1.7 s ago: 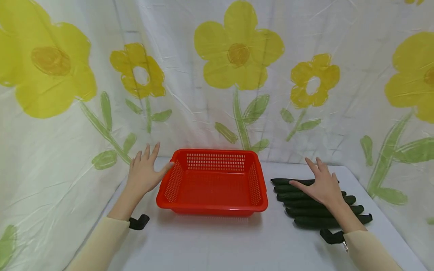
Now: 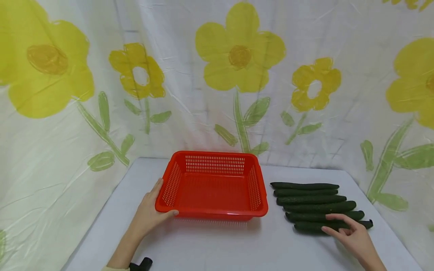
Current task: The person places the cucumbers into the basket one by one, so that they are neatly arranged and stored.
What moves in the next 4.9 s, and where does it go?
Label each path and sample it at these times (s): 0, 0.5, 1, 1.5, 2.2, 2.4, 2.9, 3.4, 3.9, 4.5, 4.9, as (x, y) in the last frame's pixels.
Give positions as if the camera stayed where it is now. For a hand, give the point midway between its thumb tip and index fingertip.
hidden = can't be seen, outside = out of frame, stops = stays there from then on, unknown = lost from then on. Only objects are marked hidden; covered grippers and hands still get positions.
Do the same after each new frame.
dark green cucumber: (328, 226) (328, 226) (330, 229) (335, 233) (335, 233) (335, 233) (332, 226) (325, 207) (303, 187) (281, 172) (270, 166)
right hand: (320, 220) (323, 226) (323, 228) (330, 232) (332, 232) (331, 233) (331, 225) (317, 206) (298, 186) (277, 172) (265, 167)

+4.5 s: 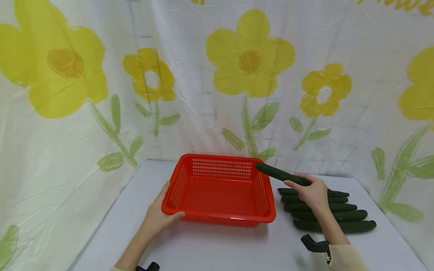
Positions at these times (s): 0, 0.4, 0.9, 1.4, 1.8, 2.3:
dark green cucumber: (289, 178) (278, 171) (261, 165) (256, 161) (249, 155) (234, 153)
right hand: (285, 178) (272, 172) (255, 165) (251, 162) (243, 156) (228, 154)

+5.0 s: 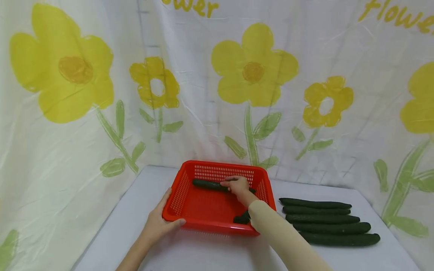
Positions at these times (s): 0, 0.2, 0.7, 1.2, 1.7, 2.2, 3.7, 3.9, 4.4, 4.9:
right hand: (219, 181) (217, 178) (216, 174) (234, 175) (266, 185) (301, 206) (332, 232) (330, 234) (330, 241) (331, 242)

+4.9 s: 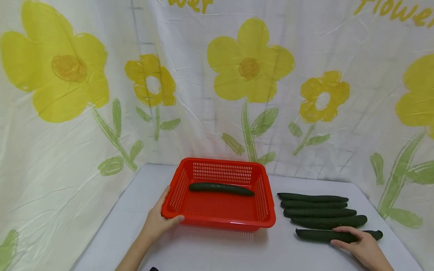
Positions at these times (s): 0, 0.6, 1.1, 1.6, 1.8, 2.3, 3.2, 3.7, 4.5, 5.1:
dark green cucumber: (338, 236) (336, 233) (335, 234) (332, 229) (331, 225) (328, 212) (316, 199) (314, 194) (294, 186) (272, 181)
right hand: (328, 235) (328, 235) (328, 235) (325, 228) (324, 224) (323, 210) (310, 198) (304, 192) (284, 183) (264, 179)

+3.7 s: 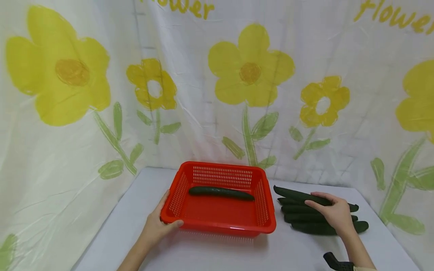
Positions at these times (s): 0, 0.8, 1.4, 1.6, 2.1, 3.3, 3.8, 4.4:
dark green cucumber: (315, 199) (296, 191) (275, 186) (270, 183) (256, 181) (228, 176) (225, 173) (222, 180)
right hand: (304, 197) (285, 187) (264, 183) (260, 181) (246, 179) (217, 173) (214, 171) (213, 178)

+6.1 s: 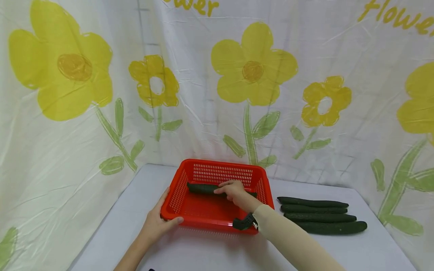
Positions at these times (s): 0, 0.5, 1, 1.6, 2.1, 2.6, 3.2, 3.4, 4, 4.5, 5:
dark green cucumber: (221, 190) (219, 199) stops
dark green cucumber: (329, 228) (329, 228) (329, 228) (329, 228) (329, 228) (329, 228) (329, 228) (330, 229) (332, 231) (336, 234) (336, 235)
right hand: (213, 187) (208, 186) (212, 187) (263, 194) (305, 199) (322, 213) (325, 224) (322, 226) (321, 230) (325, 232) (326, 231)

